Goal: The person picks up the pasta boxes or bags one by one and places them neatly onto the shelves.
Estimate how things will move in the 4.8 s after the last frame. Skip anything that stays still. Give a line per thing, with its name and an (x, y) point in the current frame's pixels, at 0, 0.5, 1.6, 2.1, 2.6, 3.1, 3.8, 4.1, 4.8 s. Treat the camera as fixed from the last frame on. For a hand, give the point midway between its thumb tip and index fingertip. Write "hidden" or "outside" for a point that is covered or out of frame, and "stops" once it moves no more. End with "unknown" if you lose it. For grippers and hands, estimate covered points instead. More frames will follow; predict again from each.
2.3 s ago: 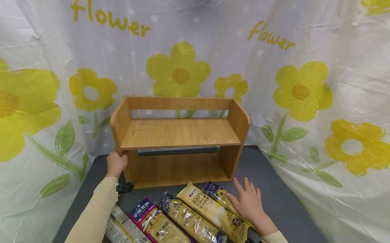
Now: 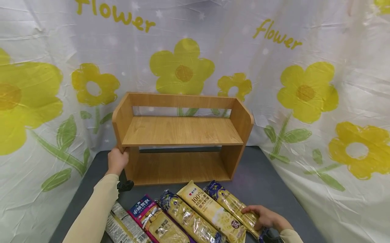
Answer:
yellow spaghetti bag with dark blue ends: (236, 208) (236, 208) (219, 214) (182, 190) (159, 151) (142, 137) (136, 131) stops
right hand: (245, 221) (244, 218) (224, 220) (195, 195) (161, 155) (142, 140) (135, 135) (135, 135) (177, 135)

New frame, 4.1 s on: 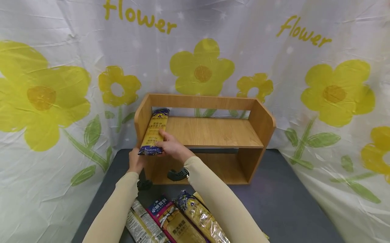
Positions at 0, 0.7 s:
right hand: (154, 135) (195, 137)

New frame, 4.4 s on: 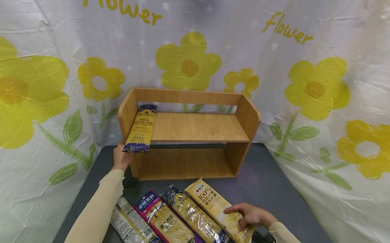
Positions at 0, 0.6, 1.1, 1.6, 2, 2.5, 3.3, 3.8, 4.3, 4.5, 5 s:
pale yellow 100% durum pasta bag: (218, 210) (218, 213) (216, 214) (205, 206) (197, 182) (184, 146) (168, 132) (166, 130) stops
right hand: (228, 220) (224, 223) (222, 225) (217, 216) (209, 188) (187, 150) (168, 134) (166, 133) (167, 132) (172, 132) (198, 139)

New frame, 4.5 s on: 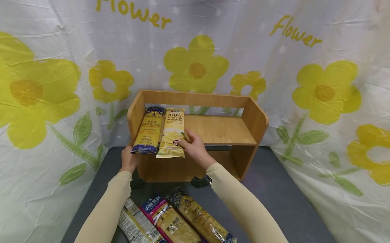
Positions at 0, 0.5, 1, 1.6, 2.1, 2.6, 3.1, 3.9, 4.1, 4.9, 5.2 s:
clear crinkled spaghetti bag with dark blue ends: (200, 217) (200, 217) (200, 217) (200, 217) (200, 217) (200, 217) (201, 218) (201, 218) (199, 218) (208, 221) (213, 222)
right hand: (179, 134) (205, 141) (250, 157) (245, 188) (225, 210) (214, 221) (212, 224) (205, 233) (204, 233) (210, 236) (215, 236)

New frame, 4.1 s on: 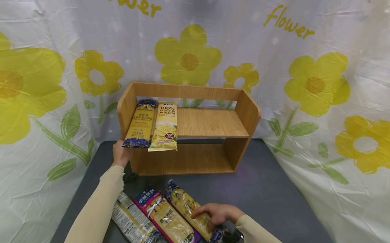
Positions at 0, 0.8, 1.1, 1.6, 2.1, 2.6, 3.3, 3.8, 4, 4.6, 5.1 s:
clear crinkled spaghetti bag with dark blue ends: (192, 211) (200, 212) (205, 214) (216, 213) (232, 208) (243, 194) (243, 168) (221, 140) (211, 134) (191, 131) (189, 130)
right hand: (197, 224) (204, 227) (209, 227) (216, 225) (231, 218) (243, 203) (243, 174) (218, 144) (207, 137) (187, 133) (183, 131)

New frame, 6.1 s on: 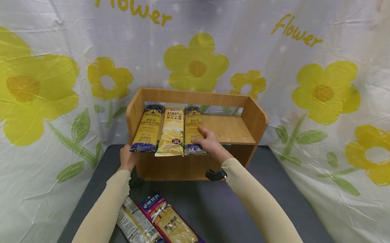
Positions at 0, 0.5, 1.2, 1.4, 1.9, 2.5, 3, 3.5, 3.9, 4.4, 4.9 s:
right hand: (192, 132) (200, 131) (229, 163) (226, 173) (206, 204) (190, 215) (181, 227) (174, 233) stops

